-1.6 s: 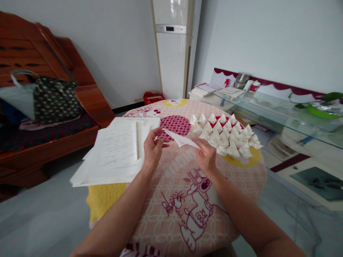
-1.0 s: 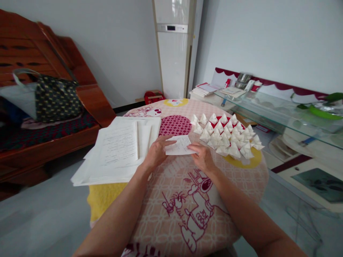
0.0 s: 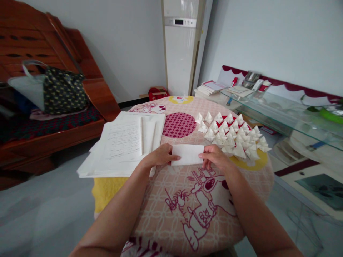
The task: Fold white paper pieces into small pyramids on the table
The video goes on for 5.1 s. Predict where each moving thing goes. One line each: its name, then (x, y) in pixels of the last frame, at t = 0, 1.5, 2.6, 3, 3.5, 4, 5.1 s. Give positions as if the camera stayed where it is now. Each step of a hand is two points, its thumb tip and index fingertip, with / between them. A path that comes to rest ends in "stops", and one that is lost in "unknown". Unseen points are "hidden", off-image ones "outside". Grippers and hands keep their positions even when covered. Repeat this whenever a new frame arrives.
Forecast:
left hand: (180, 158)/(171, 161) (174, 156)/(171, 161) (174, 156)/(171, 161) (171, 155)/(172, 151) (184, 162)/(189, 155) (185, 166)/(191, 157) (185, 166)/(191, 156)
right hand: (197, 156)/(201, 158) (198, 157)/(196, 154) (198, 156)/(196, 153) (198, 157)/(196, 153) (198, 157)/(196, 153) (193, 156)/(191, 156) (196, 159)/(197, 160)

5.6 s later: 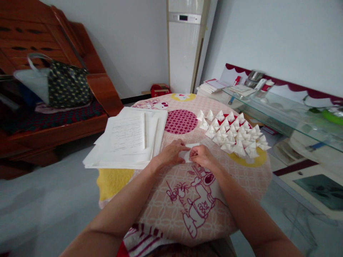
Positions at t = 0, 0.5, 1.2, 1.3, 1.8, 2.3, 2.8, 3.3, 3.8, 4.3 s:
white paper piece: (188, 153) (184, 153) (190, 155) (191, 155) (191, 161) (189, 163) (189, 151) (187, 152) (190, 154) (190, 150)
left hand: (184, 162)/(191, 151) (172, 158)/(184, 147) (181, 149)/(184, 140) (184, 150)/(186, 142) (189, 153)/(192, 147) (184, 150)/(189, 148) (181, 145)/(183, 137) (180, 144)/(182, 137) (192, 160)/(198, 152) (191, 169)/(199, 159)
right hand: (192, 160)/(191, 160) (191, 160)/(191, 160) (198, 147)/(198, 149) (198, 147)/(196, 147) (197, 151)/(188, 145) (197, 151)/(192, 153) (204, 143)/(202, 144) (202, 143)/(199, 141) (200, 148)/(193, 147) (202, 149)/(193, 147)

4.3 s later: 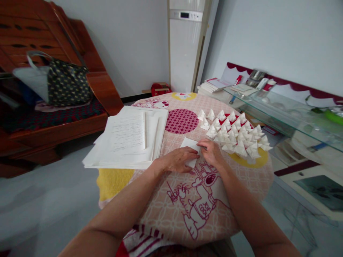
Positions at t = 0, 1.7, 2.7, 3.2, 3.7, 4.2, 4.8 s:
right hand: (203, 149)/(194, 147) (199, 155)/(194, 157) (197, 152)/(196, 143) stops

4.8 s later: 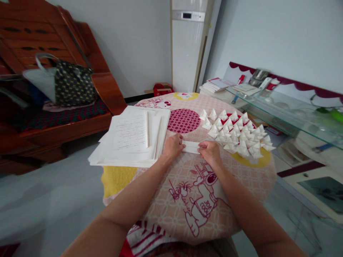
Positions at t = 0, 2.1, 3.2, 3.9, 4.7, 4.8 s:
left hand: (183, 146)/(182, 139) (184, 151)/(191, 145) (187, 148)/(192, 148) (183, 153)/(193, 153) (178, 148)/(185, 151) (178, 148)/(185, 152)

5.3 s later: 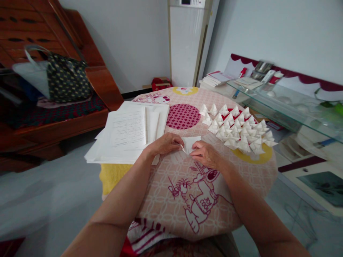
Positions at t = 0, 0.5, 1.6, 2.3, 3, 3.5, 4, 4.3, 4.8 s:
left hand: (181, 148)/(182, 149) (184, 143)/(183, 145) (184, 142)/(184, 143) (184, 143)/(184, 144) (179, 145)/(185, 137) (178, 141)/(187, 140) (180, 144)/(187, 144) (180, 145)/(187, 144) (183, 147)/(187, 144)
right hand: (193, 157)/(193, 161) (193, 157)/(197, 163) (194, 157)/(197, 163) (193, 152)/(190, 158) (192, 152)/(191, 159) (191, 152)/(190, 158) (192, 151)/(189, 157) (198, 153)/(192, 158) (200, 153)/(192, 151)

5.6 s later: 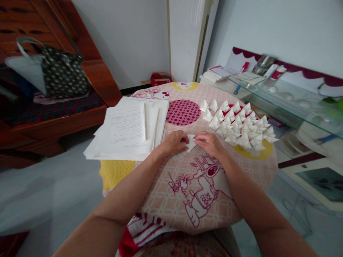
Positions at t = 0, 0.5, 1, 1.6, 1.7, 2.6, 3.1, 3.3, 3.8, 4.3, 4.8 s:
left hand: (185, 147)/(187, 144) (184, 147)/(187, 145) (184, 147)/(188, 144) (185, 147)/(189, 146) (185, 147)/(189, 146) (185, 147)/(189, 146) (185, 147)/(189, 146) (185, 147)/(189, 146) (186, 147)/(189, 146) (181, 140)/(183, 134) (180, 139)/(184, 133)
right hand: (195, 141)/(193, 144) (193, 139)/(193, 141) (193, 139)/(192, 142) (192, 143)/(190, 139) (192, 145)/(188, 138) (188, 149)/(186, 135) (197, 144)/(191, 135) (199, 142)/(194, 133) (197, 139)/(195, 131) (192, 143)/(191, 133) (192, 144)/(191, 134)

